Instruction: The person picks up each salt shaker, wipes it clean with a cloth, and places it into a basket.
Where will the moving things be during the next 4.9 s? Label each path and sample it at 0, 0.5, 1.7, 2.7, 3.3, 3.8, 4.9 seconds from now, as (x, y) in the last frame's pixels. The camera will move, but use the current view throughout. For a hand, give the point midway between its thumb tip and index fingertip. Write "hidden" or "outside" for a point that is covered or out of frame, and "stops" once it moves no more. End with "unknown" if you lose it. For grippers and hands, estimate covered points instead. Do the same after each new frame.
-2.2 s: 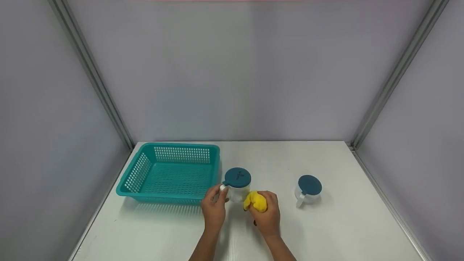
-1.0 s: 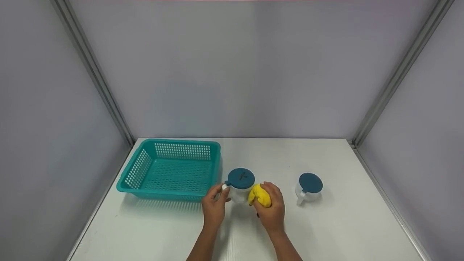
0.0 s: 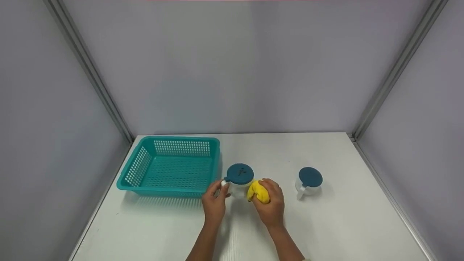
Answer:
yellow cloth: (258, 191) (259, 194) (265, 192) stops

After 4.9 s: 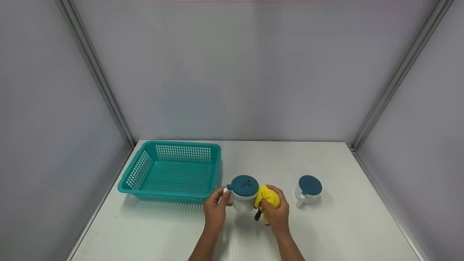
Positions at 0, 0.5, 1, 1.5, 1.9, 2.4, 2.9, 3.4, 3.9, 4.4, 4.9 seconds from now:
salt shaker with blue lid: (244, 192) (244, 191) (242, 191) (245, 192) (241, 194) (237, 196) stops
yellow cloth: (267, 198) (267, 198) (265, 199) (266, 203) (263, 206) (260, 202) (257, 204) (254, 208) stops
left hand: (228, 190) (227, 189) (226, 189) (228, 189) (224, 186) (222, 184) (221, 182) (219, 182) (217, 183) (219, 183) (221, 184)
right hand: (264, 193) (263, 193) (263, 194) (264, 195) (261, 197) (257, 198) (253, 201) (250, 206) stops

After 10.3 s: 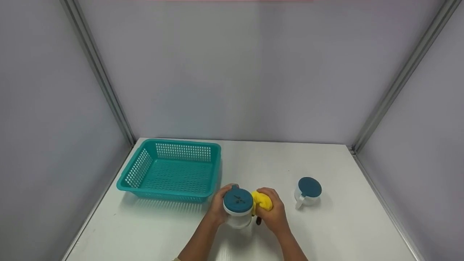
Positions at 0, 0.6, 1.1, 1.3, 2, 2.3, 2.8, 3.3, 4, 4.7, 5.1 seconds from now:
salt shaker with blue lid: (238, 207) (238, 208) (238, 208) (238, 209) (238, 207) (236, 206) (235, 206) (235, 201) (239, 197) (248, 197) (248, 198)
yellow cloth: (262, 201) (262, 198) (262, 194) (260, 195) (257, 197) (259, 202) (259, 205) (258, 211) (262, 207) (271, 202) (270, 203)
left hand: (234, 186) (234, 186) (235, 188) (235, 188) (236, 186) (233, 185) (231, 184) (226, 182) (224, 180) (232, 191) (231, 192)
right hand: (254, 198) (256, 195) (257, 192) (255, 193) (251, 194) (252, 199) (251, 204) (251, 210) (256, 204) (265, 199) (263, 200)

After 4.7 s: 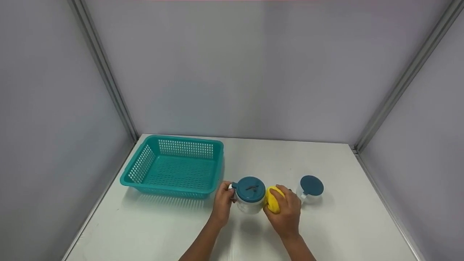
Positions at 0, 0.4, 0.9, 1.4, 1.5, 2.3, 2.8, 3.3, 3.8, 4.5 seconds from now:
salt shaker with blue lid: (250, 194) (250, 195) (246, 191) (247, 192) (247, 191) (242, 188) (242, 186) (242, 189) (242, 189) (238, 192)
yellow cloth: (273, 199) (272, 200) (267, 203) (268, 202) (268, 201) (260, 204) (249, 209) (251, 212) (254, 206) (246, 196)
right hand: (267, 196) (265, 197) (261, 200) (261, 199) (261, 199) (253, 202) (243, 208) (245, 211) (249, 205) (243, 192)

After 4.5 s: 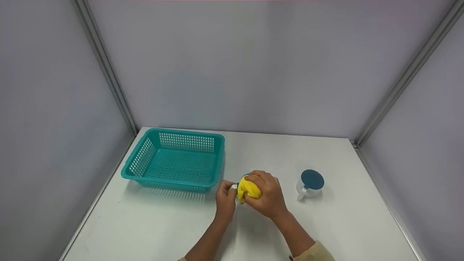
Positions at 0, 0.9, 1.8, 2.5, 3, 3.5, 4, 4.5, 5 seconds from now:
salt shaker with blue lid: (239, 186) (245, 189) (239, 183) (239, 184) (242, 189) (246, 194) (246, 192) (240, 187) (236, 181)
yellow cloth: (248, 189) (260, 177) (252, 195) (252, 187) (241, 184) (247, 172) (257, 172) (259, 179) (246, 187)
left hand: (235, 187) (229, 185) (225, 182) (227, 182) (231, 185) (232, 186) (228, 185) (224, 182) (223, 183)
right hand: (245, 186) (257, 174) (249, 194) (248, 187) (237, 181) (243, 169) (253, 167) (258, 174) (243, 186)

